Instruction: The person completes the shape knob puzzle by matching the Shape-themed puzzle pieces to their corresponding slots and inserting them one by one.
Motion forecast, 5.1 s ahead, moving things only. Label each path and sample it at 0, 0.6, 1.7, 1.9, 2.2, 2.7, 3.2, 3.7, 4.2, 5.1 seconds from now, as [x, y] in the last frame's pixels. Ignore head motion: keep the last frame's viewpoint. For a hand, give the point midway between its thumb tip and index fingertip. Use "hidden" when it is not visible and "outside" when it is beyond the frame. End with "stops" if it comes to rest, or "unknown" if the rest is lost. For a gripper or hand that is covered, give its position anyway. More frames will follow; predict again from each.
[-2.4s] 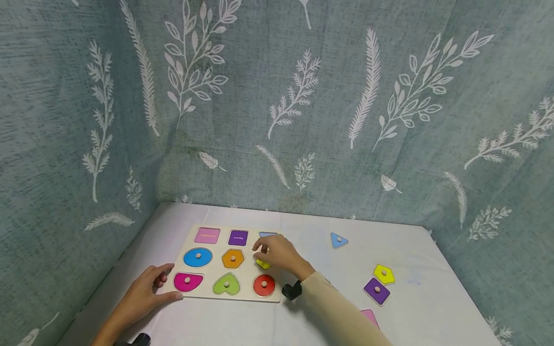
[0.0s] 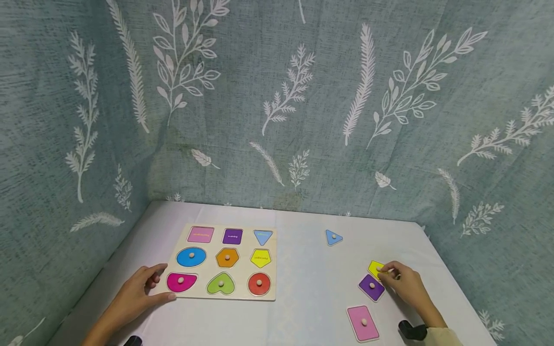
yellow pentagon puzzle piece: [377, 270] [378, 270] [364, 261] [356, 260] [344, 261] [333, 260] [324, 257] [312, 256] [295, 254] [268, 253]
right hand: [372, 272] [371, 268] [358, 258] [349, 258] [338, 259] [326, 259] [318, 257] [306, 255] [289, 252] [262, 252]

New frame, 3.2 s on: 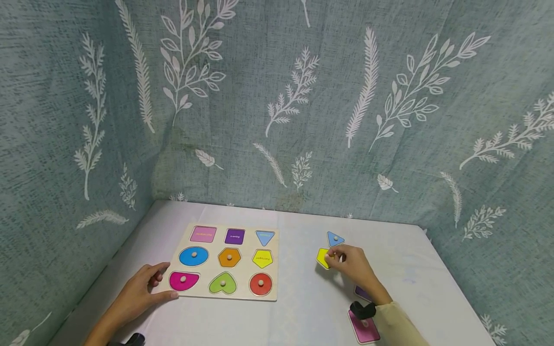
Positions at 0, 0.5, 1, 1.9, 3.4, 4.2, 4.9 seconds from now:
yellow pentagon puzzle piece: [325, 259] [314, 257] [297, 255] [270, 254] [262, 258] stops
right hand: [319, 258] [307, 255] [291, 253] [264, 252] [256, 257] [276, 247] [315, 237]

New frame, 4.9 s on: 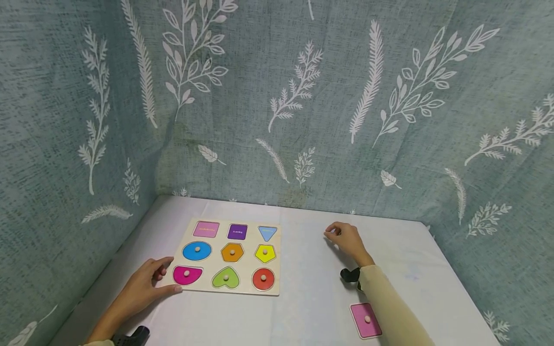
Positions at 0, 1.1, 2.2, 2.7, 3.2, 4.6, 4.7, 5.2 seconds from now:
light blue triangle puzzle piece: hidden [337, 235] [321, 236] [310, 234] [302, 234] [267, 233] stops
right hand: [317, 233] [330, 234] [316, 234] [306, 233] [298, 233] [266, 232] stops

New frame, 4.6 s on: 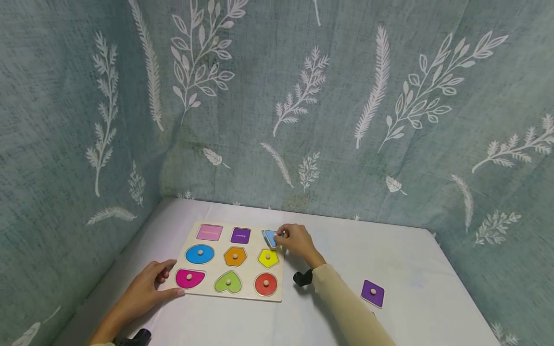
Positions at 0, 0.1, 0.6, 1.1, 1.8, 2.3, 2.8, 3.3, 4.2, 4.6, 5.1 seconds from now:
purple square puzzle piece: [373, 293] [373, 293] [373, 293] [373, 293] [373, 293] [373, 293] [373, 293] [373, 293] [371, 291] [369, 290] [358, 285]
right hand: [269, 236] [267, 235] [265, 235] [265, 236] [273, 236] [311, 244] [339, 266] [358, 284] [364, 290] [362, 287] [351, 282]

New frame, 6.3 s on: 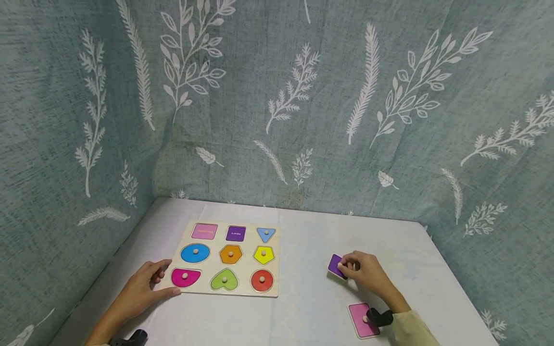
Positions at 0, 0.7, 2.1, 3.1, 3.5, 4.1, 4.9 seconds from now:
purple square puzzle piece: [338, 267] [328, 258] [295, 245] [273, 240] [264, 238] [252, 236] [238, 235]
right hand: [332, 266] [322, 258] [288, 245] [267, 240] [258, 237] [246, 235] [232, 234]

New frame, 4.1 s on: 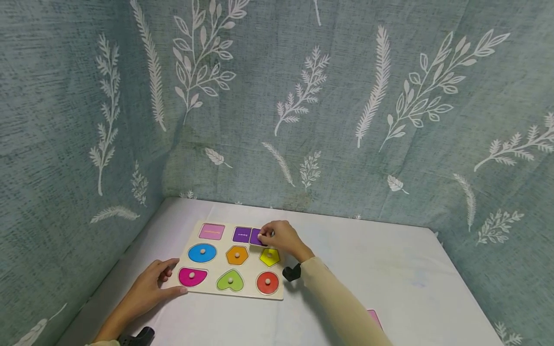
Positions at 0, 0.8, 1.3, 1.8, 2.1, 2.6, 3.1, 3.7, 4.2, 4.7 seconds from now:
purple square puzzle piece: [259, 237] [244, 236] stops
right hand: [253, 236] [239, 235] [237, 235] [235, 234] [238, 234] [268, 244] [306, 267] [336, 298] [356, 315] [364, 325]

